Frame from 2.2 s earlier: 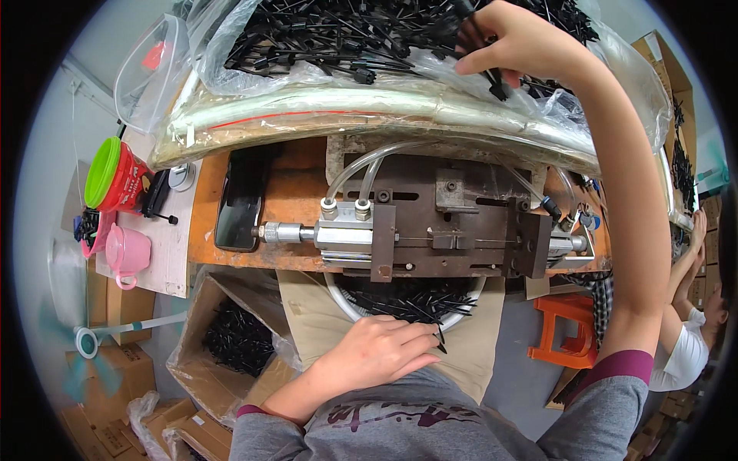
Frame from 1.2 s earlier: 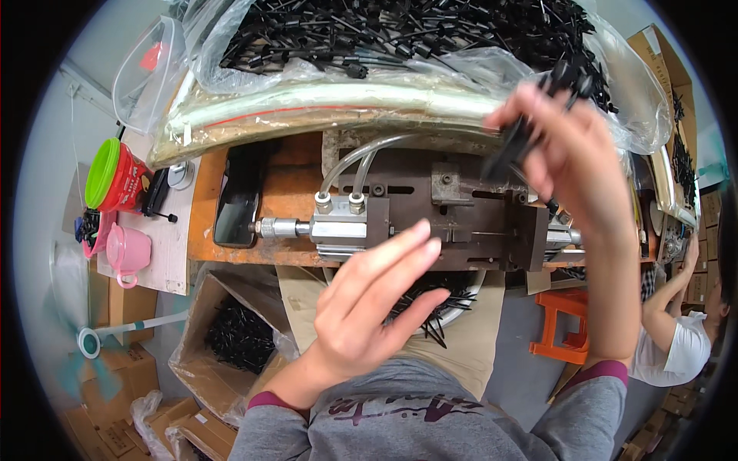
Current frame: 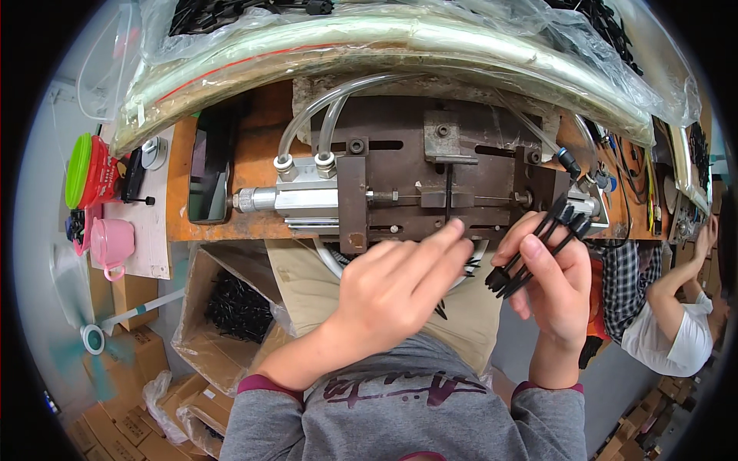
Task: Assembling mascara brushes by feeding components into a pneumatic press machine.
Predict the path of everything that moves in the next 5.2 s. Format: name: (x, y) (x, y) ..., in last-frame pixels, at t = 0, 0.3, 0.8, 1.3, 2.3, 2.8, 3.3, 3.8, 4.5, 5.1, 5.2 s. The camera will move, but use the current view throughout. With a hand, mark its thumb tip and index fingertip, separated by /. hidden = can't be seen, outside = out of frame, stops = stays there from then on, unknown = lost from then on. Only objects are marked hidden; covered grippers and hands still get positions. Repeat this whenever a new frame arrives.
bunch of black mascara wands: (537, 248) (533, 252) (563, 258) (499, 309) (505, 261) hidden hidden hidden hidden hidden hidden
black mascara wand: hidden (503, 244) (450, 205) (448, 208) hidden hidden hidden hidden hidden hidden hidden
black mascara wand: hidden hidden hidden (490, 292) (457, 210) hidden hidden hidden hidden hidden hidden
black mascara wand: hidden hidden hidden hidden hidden (428, 248) (447, 291) (457, 312) (459, 300) stops
left hand: (444, 272)/(456, 246) (448, 308)/(473, 288) (436, 263)/(443, 241) (479, 338)/(492, 292) (442, 280)/(452, 259) (424, 323)/(417, 294) (422, 349)/(419, 323) (431, 376)/(431, 350) (425, 355)/(435, 332) (431, 358)/(429, 330) (431, 359)/(429, 330)
right hand: (527, 237)/(505, 248) (516, 238)/(489, 251) (531, 251)/(525, 229) (493, 276)/(495, 243) (481, 281)/(502, 256) (454, 263)/(457, 247) (477, 242)/(454, 233) (511, 236)/(484, 247) (505, 233)/(474, 247) (494, 246)/(470, 256) (494, 246)/(470, 256)

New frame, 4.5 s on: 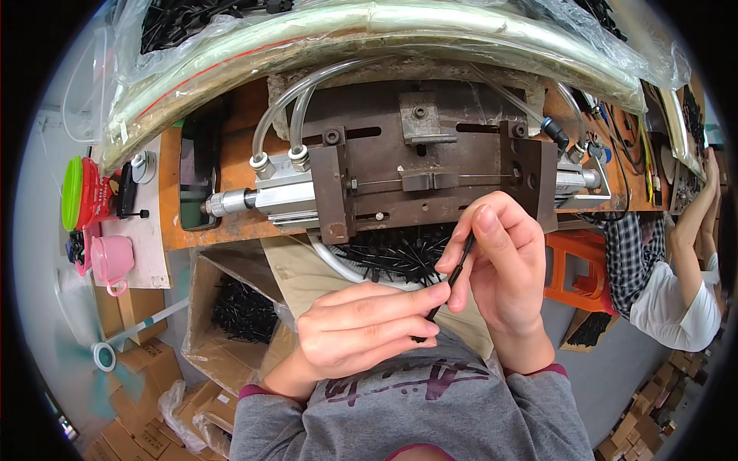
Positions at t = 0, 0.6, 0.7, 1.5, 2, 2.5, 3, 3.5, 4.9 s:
left hand: (421, 343)/(426, 319) (427, 346)/(422, 318) (428, 347)/(422, 318) (414, 336)/(423, 312) (417, 336)/(420, 310) (415, 330)/(420, 305) (415, 331)/(420, 305) (418, 328)/(426, 303) (420, 326)/(433, 301)
right hand: (490, 211)/(460, 228) (479, 225)/(455, 237) (479, 225)/(455, 237) (447, 265)/(443, 249) (448, 272)/(439, 264) (447, 252)/(452, 234) (449, 257)/(461, 219) (458, 239)/(450, 229) (471, 249)/(474, 227)

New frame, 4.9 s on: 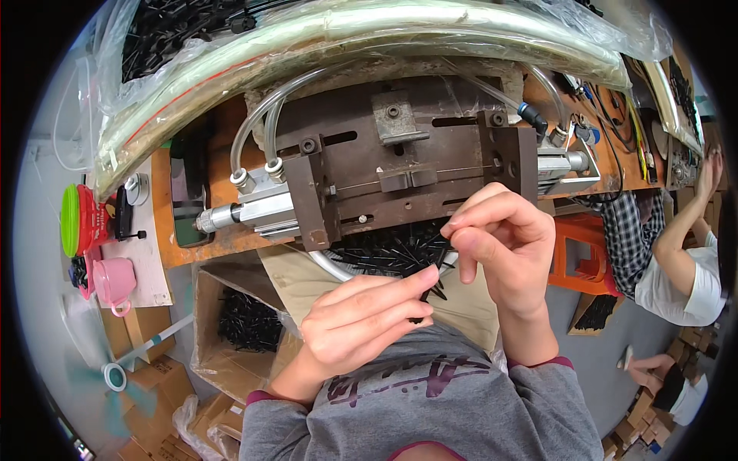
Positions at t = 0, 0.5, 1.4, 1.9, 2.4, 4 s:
black mascara wand: (436, 273) (423, 240) (407, 181) (401, 178) hidden hidden
left hand: (411, 324)/(420, 299) (413, 298)/(413, 273) (408, 246)/(412, 225) (402, 256)/(398, 242) (386, 279)/(389, 260) (303, 228)/(297, 219)
right hand: (452, 244)/(452, 222) (444, 238)/(442, 206) (456, 247)/(455, 230) (422, 276)/(430, 271) (408, 274)/(409, 260) (441, 262)/(444, 250)

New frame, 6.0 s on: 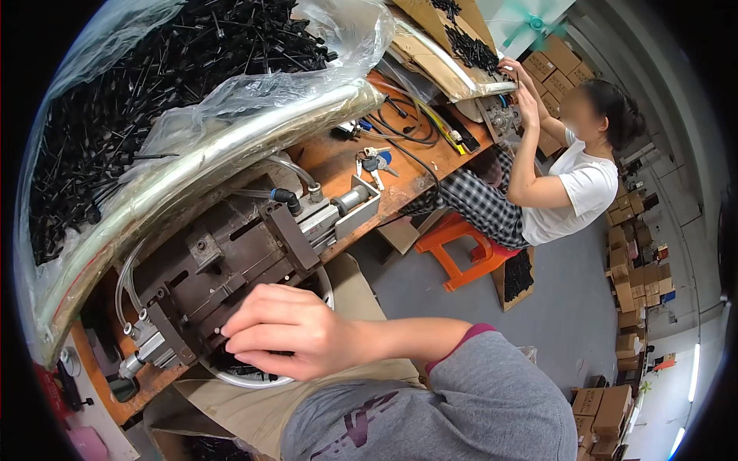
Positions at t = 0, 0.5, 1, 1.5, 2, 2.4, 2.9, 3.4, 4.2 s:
right hand: (244, 355)/(238, 344) (326, 370)/(325, 364) (395, 345)/(398, 332) (376, 367)/(376, 364) (376, 369)/(375, 368) stops

